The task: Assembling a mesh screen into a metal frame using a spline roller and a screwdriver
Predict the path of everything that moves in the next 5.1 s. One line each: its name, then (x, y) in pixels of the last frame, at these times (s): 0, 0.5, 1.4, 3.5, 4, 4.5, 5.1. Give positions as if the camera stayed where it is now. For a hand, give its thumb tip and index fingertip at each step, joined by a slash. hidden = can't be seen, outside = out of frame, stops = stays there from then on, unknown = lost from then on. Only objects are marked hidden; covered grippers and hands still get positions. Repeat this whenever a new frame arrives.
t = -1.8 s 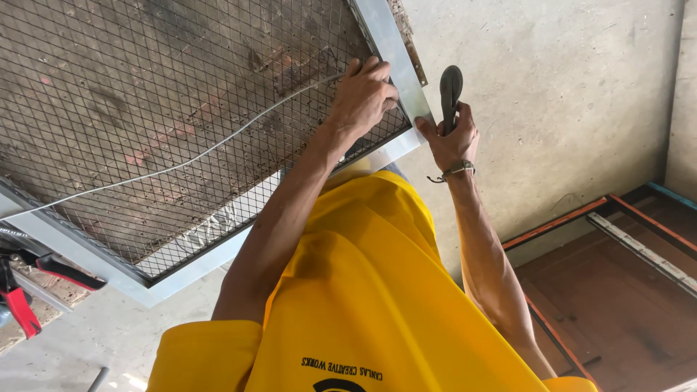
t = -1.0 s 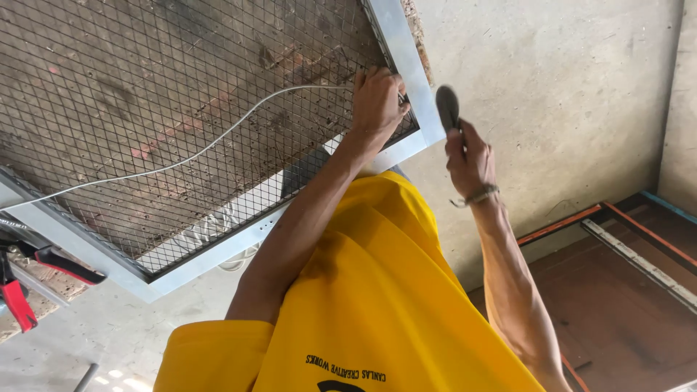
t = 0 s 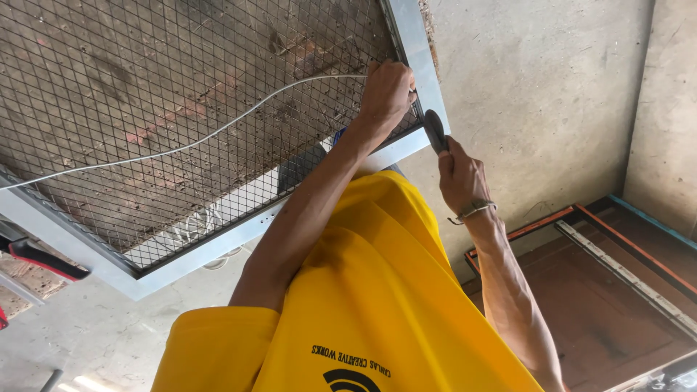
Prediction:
gray spline roller: (439, 139) (424, 122) (421, 126) (397, 53) (388, 23) outside outside
light gray spline cord: (191, 146) (190, 148) (190, 150) hidden hidden outside outside
left hand: (416, 98)/(412, 88) (410, 97)/(409, 92) (400, 64)/(405, 66) unknown
right hand: (448, 154)/(444, 137) (432, 141)/(434, 137) (424, 144)/(426, 132) (396, 70)/(398, 57) (385, 42)/(389, 31) outside outside

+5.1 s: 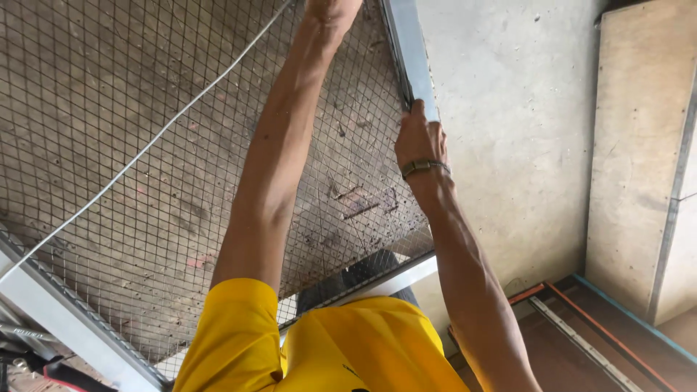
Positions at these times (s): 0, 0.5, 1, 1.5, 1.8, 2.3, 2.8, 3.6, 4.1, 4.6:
gray spline roller: (408, 96) (404, 52) (410, 80) (530, 133) (564, 142) (554, 77) outside outside outside outside
light gray spline cord: (163, 130) (165, 111) hidden hidden hidden outside (275, 24) outside outside outside
left hand: (287, 17)/(299, 26) (248, 13)/(265, 23) unknown
right hand: (409, 111)/(410, 107) (399, 73)/(401, 68) (410, 101)/(410, 92) (535, 143)/(522, 148) (570, 154)/(556, 158) (562, 82)/(548, 92) outside outside outside outside

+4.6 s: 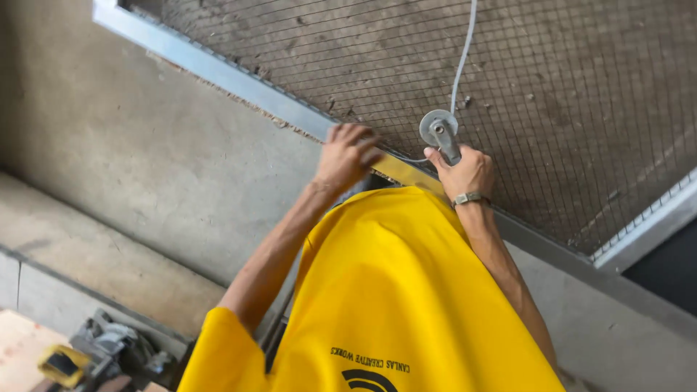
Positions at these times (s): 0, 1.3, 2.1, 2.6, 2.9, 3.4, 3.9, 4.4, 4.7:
gray spline roller: (445, 139) (473, 146) (415, 188) (449, 155) (370, 135) (375, 141) (382, 132) (368, 127) (360, 124)
light gray spline cord: (463, 60) (462, 55) (503, 85) (509, 78) (509, 76) (529, 64) (547, 75) (551, 62) (562, 29)
left hand: (380, 156)/(377, 146) (393, 158)/(391, 155) (463, 185)/(455, 178) (474, 205)/(473, 199) (477, 215)/(484, 206) (497, 209)/(504, 195) (512, 223)/(517, 211) (523, 213)/(524, 208) (528, 215)/(525, 214)
right hand: (430, 151)/(451, 156) (453, 151)/(457, 153) (430, 208)/(426, 185) (465, 183)/(461, 151) (391, 146)/(372, 125) (400, 150)/(381, 127) (408, 136)/(393, 123) (390, 131)/(385, 125) (381, 128)/(376, 118)

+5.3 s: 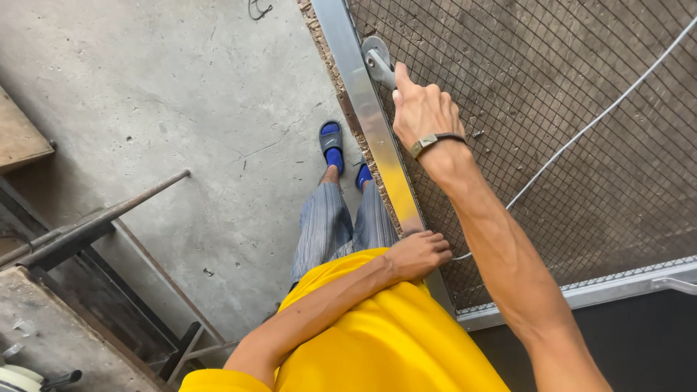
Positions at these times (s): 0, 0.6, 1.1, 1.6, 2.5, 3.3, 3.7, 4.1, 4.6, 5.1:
gray spline roller: (383, 71) (388, 64) (387, 62) (381, 51) (387, 81) (415, 166) (432, 208) (427, 200) (434, 214) (438, 231)
light gray spline cord: (588, 127) (584, 128) (587, 123) (589, 122) (590, 127) (585, 168) (583, 191) (575, 214) (567, 226) (560, 232)
left hand: (443, 254)/(444, 252) (400, 139)/(385, 115) (435, 218)/(430, 220) (439, 235)/(430, 236) (446, 258)/(444, 253) (461, 289)/(464, 285) (459, 300)/(461, 299) (466, 311)/(465, 309) (468, 316)/(468, 315) (472, 317)/(467, 317)
right hand: (402, 91)/(403, 66) (408, 84)/(406, 61) (407, 80)/(406, 72) (400, 76)/(399, 48) (404, 106)/(402, 79) (428, 185)/(427, 157) (442, 230)/(441, 202) (440, 223)/(438, 192) (445, 238)/(442, 210) (453, 256)/(449, 230)

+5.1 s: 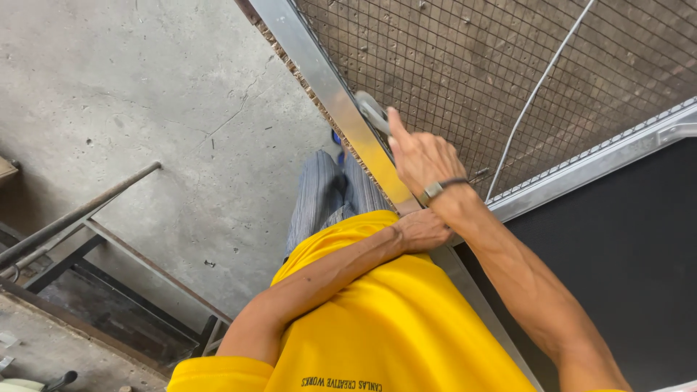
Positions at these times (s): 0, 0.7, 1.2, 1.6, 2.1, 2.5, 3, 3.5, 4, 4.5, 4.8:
gray spline roller: (378, 118) (391, 136) (396, 139) (397, 136) (391, 129) (395, 140) (400, 152) (415, 173) (426, 194) (434, 208) (431, 204)
light gray spline cord: (534, 94) (534, 114) (538, 117) (547, 107) (550, 104) (550, 112) (542, 117) (550, 126) (543, 135) (540, 149) (537, 147)
left hand: (456, 227)/(452, 232) (464, 236)/(479, 225) (458, 238)/(475, 230) (460, 241)/(480, 236) (456, 244)/(477, 235) (461, 243)/(477, 241) (460, 245)/(475, 242) (470, 258)/(472, 259) (473, 270)/(480, 268) (476, 277)/(478, 278) (469, 276)/(473, 277)
right hand: (400, 142)/(393, 114) (410, 154)/(408, 125) (417, 155)/(406, 126) (416, 158)/(406, 128) (408, 148)/(401, 117) (413, 159)/(405, 129) (415, 170)/(407, 140) (431, 192)/(423, 162) (443, 209)/(436, 180) (449, 226)/(442, 197) (447, 222)/(440, 193)

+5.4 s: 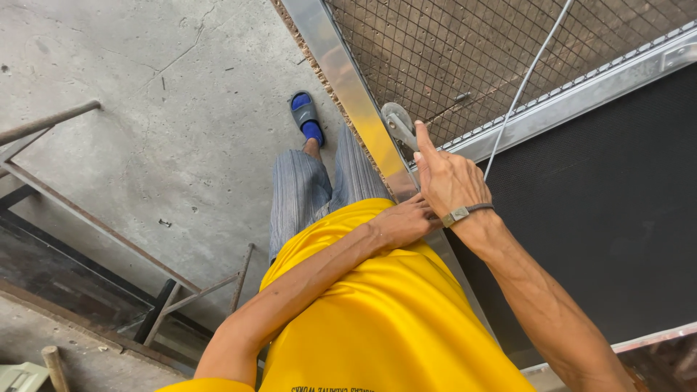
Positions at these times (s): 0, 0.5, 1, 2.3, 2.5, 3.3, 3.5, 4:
gray spline roller: (405, 132) (475, 128) (517, 211) (404, 232) (412, 242) (426, 231) (422, 226) (418, 220)
light gray spline cord: (522, 85) (525, 77) (505, 144) (482, 157) (478, 161) (473, 155) (478, 155) (471, 155)
left hand: (439, 224)/(444, 226) (405, 195)/(426, 191) (378, 112)/(378, 109) (382, 129)/(384, 127) (384, 127)/(384, 125) (379, 123)/(377, 119) (377, 115)/(374, 115) (376, 107)/(367, 104)
right hand: (420, 151)/(416, 118) (477, 158)/(482, 138) (496, 223)/(511, 221) (394, 236)/(389, 231) (403, 244)/(400, 240) (414, 236)/(413, 229) (408, 233)/(409, 225) (405, 228)/(406, 220)

